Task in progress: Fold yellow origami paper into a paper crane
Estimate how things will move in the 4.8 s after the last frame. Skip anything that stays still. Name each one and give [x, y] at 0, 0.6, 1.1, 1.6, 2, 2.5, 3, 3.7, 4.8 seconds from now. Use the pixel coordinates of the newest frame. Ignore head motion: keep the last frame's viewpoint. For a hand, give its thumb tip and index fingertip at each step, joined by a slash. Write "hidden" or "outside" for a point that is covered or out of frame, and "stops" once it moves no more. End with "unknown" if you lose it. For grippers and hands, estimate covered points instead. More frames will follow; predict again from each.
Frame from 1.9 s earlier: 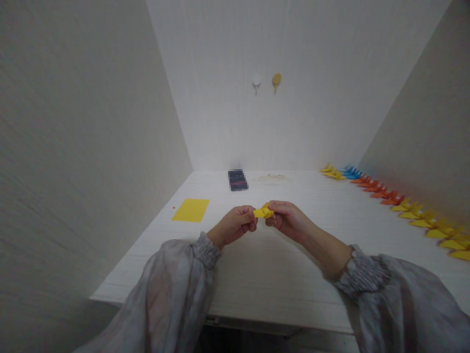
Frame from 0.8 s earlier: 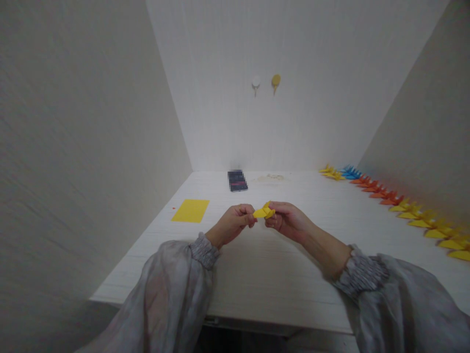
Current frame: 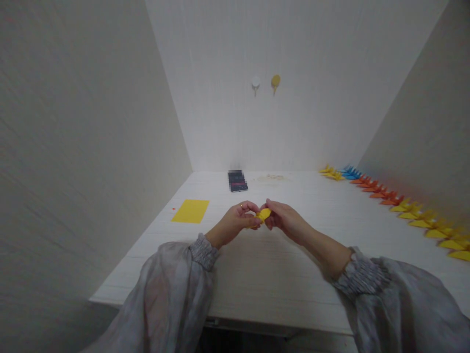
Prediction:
yellow paper crane: [264, 214] [262, 217] [260, 213] [261, 212] [261, 213] [259, 216] [258, 215] [259, 211] [256, 219]
left hand: [261, 221]/[258, 212] [262, 224]/[261, 216] [261, 220]/[258, 212] [260, 219]/[259, 210] [260, 221]/[258, 213] [261, 222]/[259, 214] [260, 220]/[258, 212] [259, 225]/[253, 199] [253, 206]/[259, 207]
right hand: [267, 201]/[262, 211] [266, 215]/[261, 214] [266, 213]/[264, 217] [269, 212]/[271, 222] [266, 216]/[262, 208] [266, 216]/[260, 210] [268, 214]/[260, 206] [264, 215]/[265, 216] [263, 218]/[262, 221]

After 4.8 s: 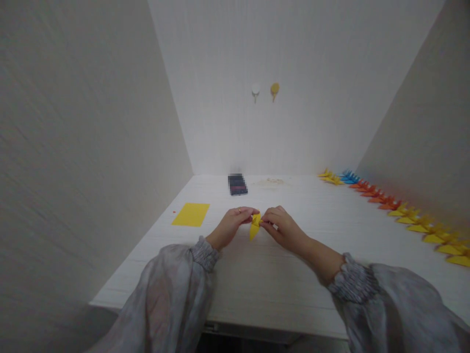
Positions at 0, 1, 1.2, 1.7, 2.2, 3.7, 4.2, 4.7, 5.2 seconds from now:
yellow paper crane: [256, 224] [348, 186] [346, 182] [342, 181] stops
yellow origami paper sheet: [191, 215] [191, 215] [191, 215] [191, 215] [191, 215] [194, 210] [206, 208] [232, 212] [239, 215]
left hand: [252, 210]/[259, 212] [265, 215]/[264, 213] [267, 214]/[265, 213] [268, 214]/[266, 212] [267, 214]/[265, 213] [209, 212]/[208, 216] [222, 214]/[220, 217] [242, 224]/[244, 215] [246, 226]/[247, 220]
right hand: [262, 223]/[262, 226] [354, 187]/[354, 190] [351, 184]/[353, 188] [347, 183]/[349, 186] [346, 185]/[348, 187] [258, 209]/[260, 217] [257, 211]/[260, 220] [248, 229]/[244, 221] [254, 223]/[253, 225]

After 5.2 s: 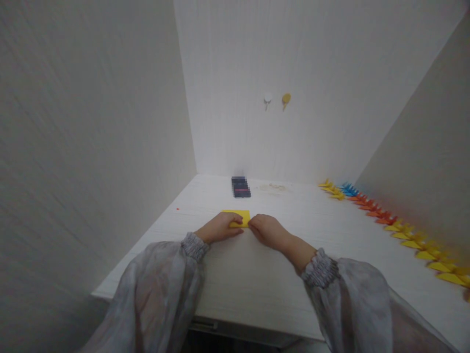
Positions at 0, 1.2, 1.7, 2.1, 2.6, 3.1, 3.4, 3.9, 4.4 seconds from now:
yellow origami paper sheet: [237, 218] [246, 207] [248, 213] [249, 214] [249, 216] [251, 224] [254, 222] [256, 229] [255, 230]
left hand: [242, 229]/[244, 223] [240, 212]/[239, 204] [242, 214]/[242, 211] [242, 211]/[235, 204] [241, 208]/[240, 206] [246, 212]/[245, 211] [245, 212]/[244, 208] [246, 216]/[245, 212] [247, 217]/[246, 213]
right hand: [251, 227]/[249, 228] [258, 213]/[256, 214] [256, 214]/[257, 217] [256, 214]/[257, 209] [257, 214]/[255, 215] [253, 215]/[250, 215] stops

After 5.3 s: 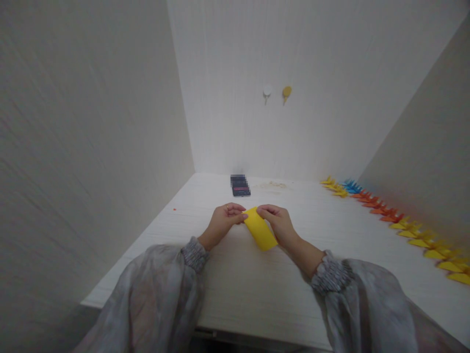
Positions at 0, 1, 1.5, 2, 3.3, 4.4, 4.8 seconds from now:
yellow origami paper sheet: [260, 228] [258, 229] [247, 220] [249, 219] [250, 222] [247, 218] [248, 216]
left hand: [248, 216]/[245, 211] [247, 213]/[246, 205] [242, 209]/[240, 209] [242, 207]/[241, 205] [245, 213]/[243, 208] stops
right hand: [258, 211]/[257, 212] [256, 210]/[253, 212] [251, 216]/[248, 217] [254, 214]/[252, 216] [253, 217]/[251, 220] [255, 215]/[255, 218] [258, 210]/[255, 213]

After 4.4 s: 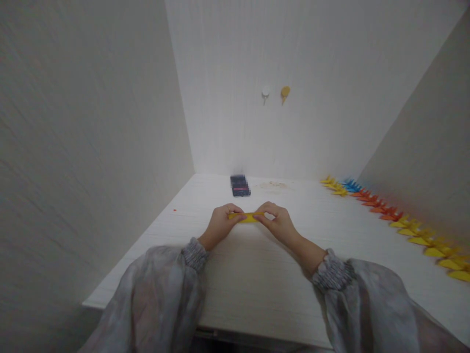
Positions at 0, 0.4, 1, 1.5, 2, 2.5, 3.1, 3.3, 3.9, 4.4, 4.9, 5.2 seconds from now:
yellow origami paper sheet: [248, 218] [249, 216] [248, 216] [246, 224] [246, 227] [246, 227] [247, 223] [247, 222] [250, 228] stops
left hand: [245, 216]/[243, 216] [247, 215]/[244, 215] [247, 216]/[244, 215] [249, 214]/[247, 214] [250, 216]/[247, 216] [250, 215]/[245, 216] [247, 211]/[241, 214] [247, 211]/[241, 214] [247, 210]/[246, 209] [244, 206]/[245, 208] [249, 210]/[247, 211] [248, 209]/[246, 210]
right hand: [255, 215]/[255, 217] [258, 210]/[256, 213] [258, 209]/[256, 212] [255, 213]/[253, 216] [257, 211]/[253, 216] [255, 210]/[253, 212] [257, 208]/[253, 207] [257, 208]/[254, 208] [259, 208]/[253, 209] [258, 208]/[252, 210] [253, 211]/[247, 212] [253, 210]/[247, 212]

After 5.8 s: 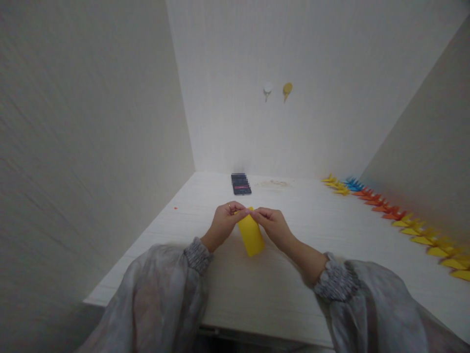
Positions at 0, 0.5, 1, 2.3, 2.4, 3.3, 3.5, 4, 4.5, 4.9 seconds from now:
yellow origami paper sheet: [251, 233] [248, 222] [247, 220] [255, 233] [254, 232] [242, 224] [239, 223] [247, 232] [251, 237] [256, 236]
left hand: [249, 210]/[246, 212] [243, 203]/[240, 206] [240, 201]/[237, 205] [249, 234]/[255, 231] [249, 232]/[254, 230] [233, 227]/[235, 222] [233, 226]/[236, 220] [244, 232]/[244, 227] [249, 237]/[247, 232] [247, 235]/[244, 232]
right hand: [251, 212]/[248, 220] [253, 212]/[248, 220] [253, 212]/[250, 221] [261, 223]/[261, 221] [258, 224]/[253, 220] [257, 227]/[253, 219] [248, 225]/[243, 215] [259, 237]/[249, 230] [259, 244]/[253, 230] [271, 240]/[265, 231]

